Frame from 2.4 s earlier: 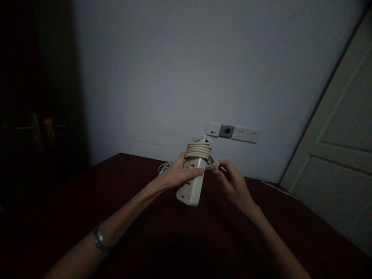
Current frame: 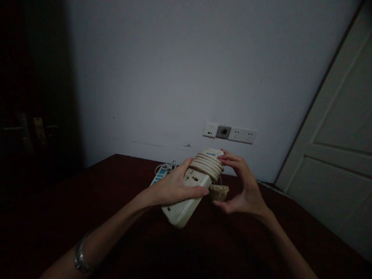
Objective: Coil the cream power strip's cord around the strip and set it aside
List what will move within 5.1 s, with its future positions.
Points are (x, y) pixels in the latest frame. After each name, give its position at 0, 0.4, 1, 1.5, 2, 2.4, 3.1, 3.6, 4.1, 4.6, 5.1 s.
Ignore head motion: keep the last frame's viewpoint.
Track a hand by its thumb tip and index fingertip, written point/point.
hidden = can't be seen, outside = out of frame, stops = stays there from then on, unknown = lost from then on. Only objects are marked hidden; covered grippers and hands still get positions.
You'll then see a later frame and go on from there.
cream power strip with coiled cord: (196, 184) (196, 180) (203, 185) (193, 169) (188, 173) (183, 171) (199, 172) (260, 183) (270, 192) stops
left hand: (208, 193)/(204, 161) (206, 190)/(202, 157) (214, 197)/(206, 159) (202, 177)/(190, 151) (198, 178)/(183, 157) (189, 172)/(176, 158) (186, 174)/(182, 168) (188, 185)/(190, 184) (189, 191)/(191, 191) stops
right hand: (213, 199)/(221, 163) (211, 200)/(219, 155) (217, 201)/(220, 163) (207, 184)/(216, 152) (199, 177)/(196, 167) (190, 186)/(192, 170) (198, 190)/(204, 176) (258, 192)/(263, 189) (269, 199)/(277, 197) (268, 199)/(279, 196) (269, 197)/(281, 195)

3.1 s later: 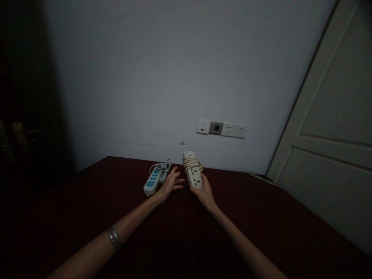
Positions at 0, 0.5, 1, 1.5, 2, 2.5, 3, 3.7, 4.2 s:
cream power strip with coiled cord: (192, 170) (251, 176) (261, 183) (261, 183) (263, 184) (266, 188) stops
left hand: (180, 172)/(176, 166) (183, 183)/(185, 182) (184, 188)/(186, 188) (185, 191)/(187, 189) (185, 191)/(187, 189) (186, 192)/(188, 189) (186, 198)/(190, 195) (166, 168)/(158, 162) (168, 176)/(155, 165)
right hand: (192, 187)/(198, 173) (250, 184)/(255, 181) (260, 190)/(268, 188) (260, 190)/(269, 187) (260, 188)/(271, 185) unknown

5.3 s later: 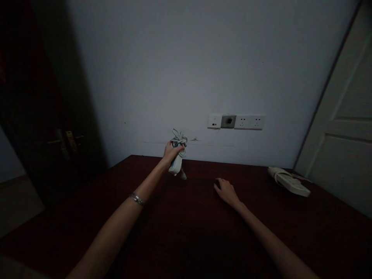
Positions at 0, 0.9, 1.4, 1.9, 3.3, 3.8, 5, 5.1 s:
white power strip with blue sockets: (177, 158) (183, 155) (198, 166) (196, 166) (196, 171) (201, 176) stops
left hand: (185, 146)/(180, 140) (180, 147)/(193, 146) (192, 165)/(206, 164) (188, 164)/(204, 162) (185, 160)/(207, 157) (188, 156)/(213, 159) (193, 156)/(214, 162) (192, 155)/(213, 161)
right hand: (215, 184)/(214, 180) (208, 164)/(205, 170) (212, 160)/(213, 168) (212, 165)/(207, 167) (211, 156)/(211, 156) (214, 156)/(219, 151) (221, 153)/(229, 149) (222, 153)/(229, 148)

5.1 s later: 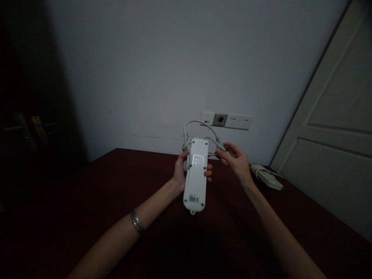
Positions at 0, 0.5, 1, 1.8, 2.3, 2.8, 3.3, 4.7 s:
white power strip with blue sockets: (197, 173) (195, 171) (197, 173) (192, 178) (189, 163) (192, 167) (190, 173) (179, 171)
left hand: (188, 152)/(208, 158) (186, 151)/(204, 157) (191, 154)/(210, 158) (205, 166)/(204, 164) (200, 168)/(197, 157) (204, 168)/(204, 161) (207, 165)/(206, 158) (189, 171)/(180, 161)
right hand: (217, 150)/(223, 145) (230, 144)/(233, 139) (260, 134)/(257, 133) (316, 126)/(303, 126) (322, 123)/(287, 125) (234, 151)/(230, 147) (218, 165)/(218, 165) (265, 139)/(262, 142)

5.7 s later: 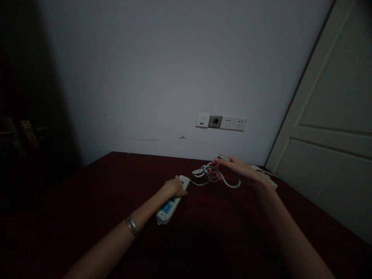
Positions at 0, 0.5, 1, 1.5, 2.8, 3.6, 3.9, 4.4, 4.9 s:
white power strip with blue sockets: (173, 199) (172, 201) (171, 203) (171, 204) (171, 204) (171, 204) (171, 205) (172, 207) (171, 210)
left hand: (186, 194)/(178, 179) (186, 196)/(176, 180) (188, 190)/(181, 177) (200, 175)/(199, 181) (201, 177)/(199, 178) (201, 177)/(200, 179) (202, 176)/(202, 178) (203, 173)/(205, 174) (201, 173)/(205, 167)
right hand: (215, 159)/(213, 167) (214, 160)/(213, 168) (213, 161)/(210, 169) (206, 175)/(203, 181) (215, 180)/(211, 180) (237, 144)/(236, 142) (220, 149)/(222, 144) (219, 151)/(222, 144) (215, 157)/(215, 149)

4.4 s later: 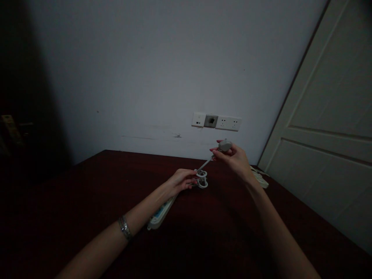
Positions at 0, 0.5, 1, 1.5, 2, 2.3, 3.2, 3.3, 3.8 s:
left hand: (197, 172)/(199, 174) (195, 173)/(199, 166) (196, 171)/(195, 173) (193, 170)/(194, 171) (190, 182)/(192, 184) (186, 188)/(190, 189) (192, 161)/(189, 162) (191, 159)/(188, 159) (192, 163)/(193, 162)
right hand: (213, 151)/(216, 143) (209, 157)/(210, 149) (199, 166)/(202, 163) (204, 166)/(209, 148) (206, 166)/(205, 164) (208, 172)/(207, 170) (217, 179)/(206, 172) (210, 176)/(199, 167) (197, 157)/(193, 161)

